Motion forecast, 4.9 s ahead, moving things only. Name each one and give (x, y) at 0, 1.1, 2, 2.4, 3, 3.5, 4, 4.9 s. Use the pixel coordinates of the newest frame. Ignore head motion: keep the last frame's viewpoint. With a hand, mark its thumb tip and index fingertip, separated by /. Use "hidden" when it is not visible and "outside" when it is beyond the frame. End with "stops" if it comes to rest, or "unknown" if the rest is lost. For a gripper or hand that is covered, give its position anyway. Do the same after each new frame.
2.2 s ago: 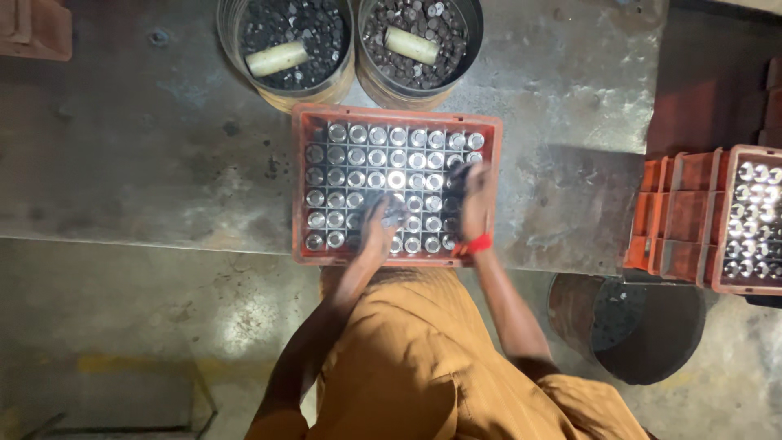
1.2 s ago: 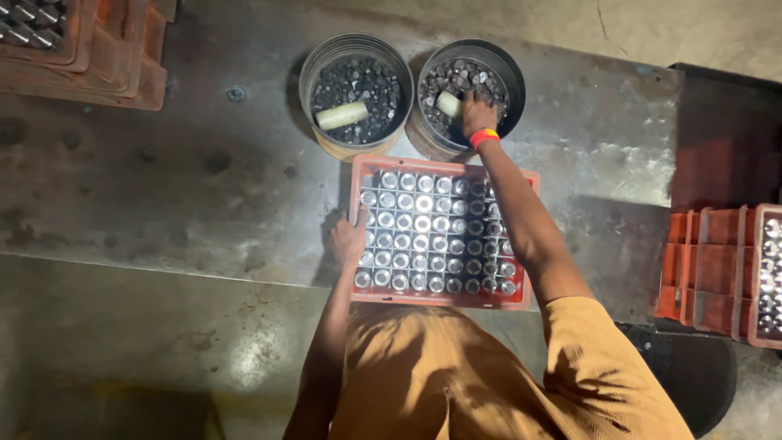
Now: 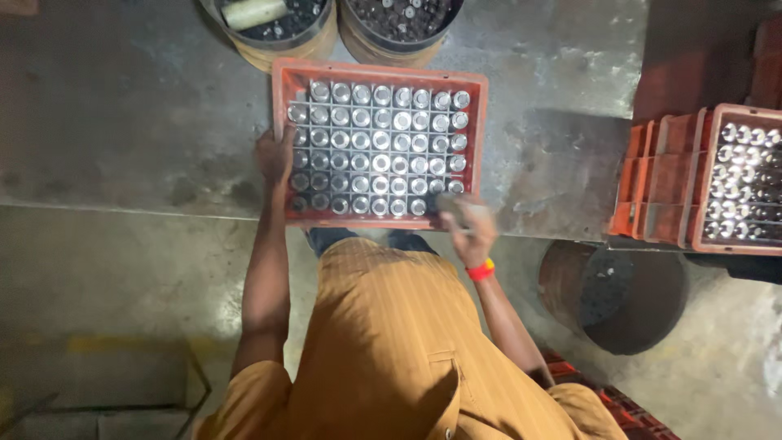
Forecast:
cream plastic cylinder tool: (457, 207) (481, 162) (487, 124) (459, 120) (457, 98) (486, 86) (422, 88) (421, 144)
left hand: (292, 117)/(285, 126) (290, 130)/(279, 133) (251, 187)/(244, 189) (249, 189)/(242, 191) (250, 189)/(242, 192) (269, 185)/(261, 187) (305, 137)/(287, 147) (310, 137)/(286, 137)
right hand: (444, 212)/(456, 196) (469, 171)/(488, 157) (477, 132)/(492, 115) (452, 129)/(461, 111) (449, 107)/(454, 90) (480, 93)/(502, 73) (405, 100)/(410, 77) (410, 152)/(414, 131)

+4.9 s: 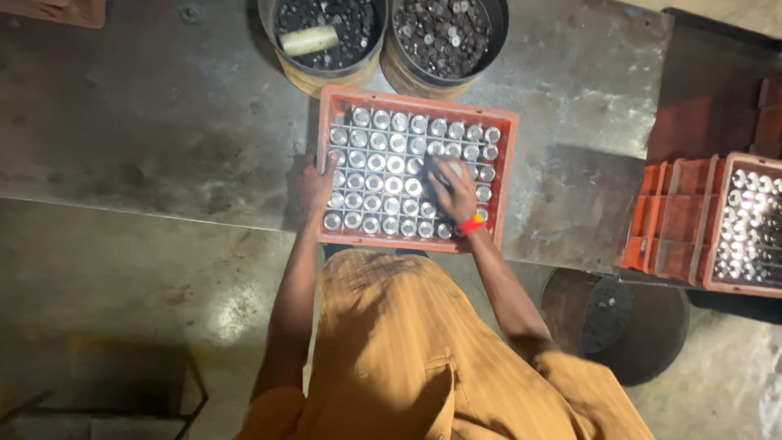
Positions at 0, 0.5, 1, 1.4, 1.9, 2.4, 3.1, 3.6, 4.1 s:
red crate of shiny metal cylinders: (413, 170) (415, 168) (413, 167) (414, 166) (417, 165) (420, 164) (426, 164) stops
cream plastic cylinder tool: (447, 170) (466, 178) (474, 190) (463, 212) (472, 227) (438, 218) (417, 214) (437, 170) (428, 150)
right hand: (436, 176)/(442, 157) (462, 184)/(479, 171) (465, 197)/(482, 182) (458, 213)/(471, 206) (464, 235)/(483, 227) (424, 221)/(429, 216) (409, 223)/(415, 216) (427, 177)/(439, 163) (415, 158)/(422, 143)

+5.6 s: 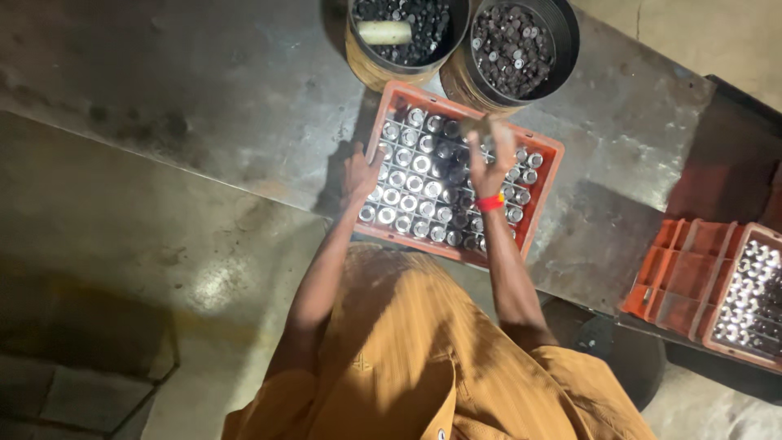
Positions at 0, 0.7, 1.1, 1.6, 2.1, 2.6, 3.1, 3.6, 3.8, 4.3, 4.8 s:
cream plastic cylinder tool: (483, 130) (497, 131) (456, 119) (435, 120) (460, 140) (447, 166) (437, 192) (438, 172) (427, 194) (403, 213) (396, 219)
left hand: (384, 149)/(362, 144) (383, 150)/(364, 148) (386, 150)/(363, 145) (379, 144)/(364, 143) (383, 143)/(366, 138) (381, 139)/(365, 137) (381, 140)/(366, 139) (384, 150)/(374, 127) (384, 150)/(375, 127) (381, 137)/(364, 136) (379, 135)/(368, 135)
right hand: (470, 134)/(485, 121) (493, 129)/(512, 116) (439, 122)/(450, 100) (426, 126)/(443, 107) (452, 141)/(474, 123) (435, 165)/(449, 149) (425, 193)/(435, 174) (432, 179)/(451, 164) (416, 201)/(428, 190) (397, 227)/(400, 210) (392, 231)/(397, 220)

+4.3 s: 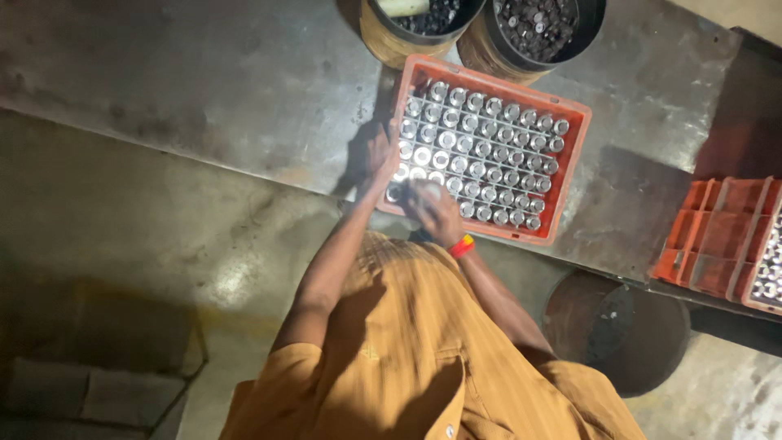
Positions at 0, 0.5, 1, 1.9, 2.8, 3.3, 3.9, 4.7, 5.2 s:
red crate of shiny metal cylinders: (484, 149) (487, 148) (487, 150) (487, 153) (486, 154) (482, 154) (470, 160) (468, 162) (456, 165)
cream plastic cylinder tool: (425, 193) (420, 199) (431, 160) (437, 97) (451, 133) (470, 152) (515, 164) (475, 212) (541, 170)
left hand: (398, 117)/(379, 118) (395, 115)/(382, 117) (388, 117)/(387, 123) (394, 123)/(397, 131) (395, 125)/(388, 118) (391, 125)/(387, 121) (375, 126)/(374, 133) (373, 126)/(366, 134) (366, 128)/(363, 139)
right hand: (420, 208)/(423, 190) (416, 212)/(422, 199) (421, 169)/(431, 152) (425, 104)/(435, 79) (439, 135)/(452, 111) (457, 155)/(470, 136) (501, 173)/(525, 162) (465, 221)/(477, 204) (538, 171)/(559, 156)

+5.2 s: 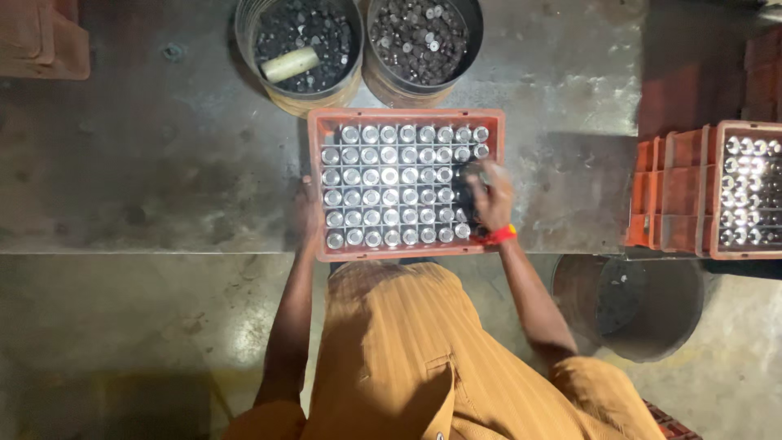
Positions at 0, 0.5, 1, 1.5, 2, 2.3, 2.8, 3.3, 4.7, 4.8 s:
red crate of shiny metal cylinders: (407, 185) (400, 183) (397, 185) (372, 196) (358, 195) (390, 225) (522, 224) (713, 182) hidden hidden
cream plastic cylinder tool: (481, 174) (503, 114) (416, 55) stops
left hand: (308, 175)/(313, 182) (326, 164)/(310, 166) (315, 159)/(284, 164) (294, 171)/(269, 172) (287, 155)/(284, 170) (322, 196)/(319, 192) (427, 209)/(422, 206) (641, 179)/(600, 158) (372, 349)/(381, 355) (360, 350)/(369, 354)
right hand: (480, 175)/(495, 157) (496, 112)/(537, 85) (412, 58)/(412, 39) (462, 182)/(462, 179) (434, 188)/(441, 196) (467, 231)/(459, 228) (611, 213)/(604, 220) outside (406, 281)/(388, 263) (389, 285)/(372, 268)

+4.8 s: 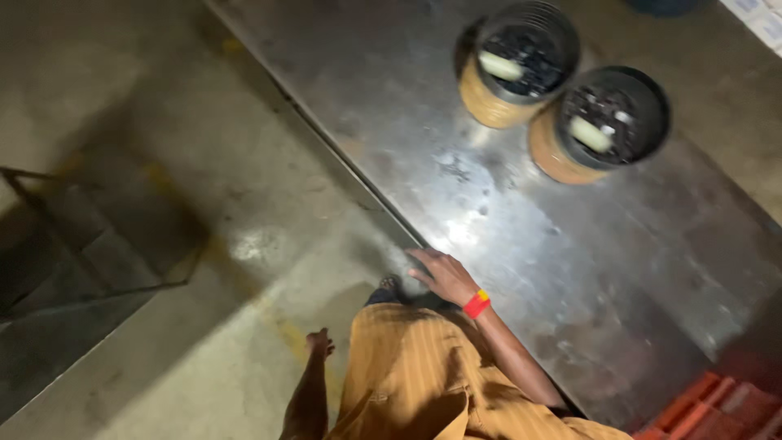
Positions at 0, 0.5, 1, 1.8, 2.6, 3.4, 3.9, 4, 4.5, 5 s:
red crate of domed metal cylinders: hidden hidden outside outside outside (363, 49) (341, 35) (344, 37) (335, 51) (334, 90)
stack of red crates: outside outside outside outside (340, 8) hidden hidden hidden hidden (359, 22)
left hand: (329, 314)/(330, 326) (331, 199)/(327, 203) (279, 157)/(278, 167) (307, 68)/(270, 88) (299, 56)/(253, 81) (303, 78)/(282, 78) (268, 9)/outside outside outside (291, 3)/outside
right hand: (411, 271)/(409, 250) (389, 217)/(388, 199) (399, 42)/(403, 32) outside outside (419, 129)/(424, 126) (401, 97)/(410, 97) (400, 94)/(408, 94) (390, 116)/(399, 118) (375, 176)/(388, 160)

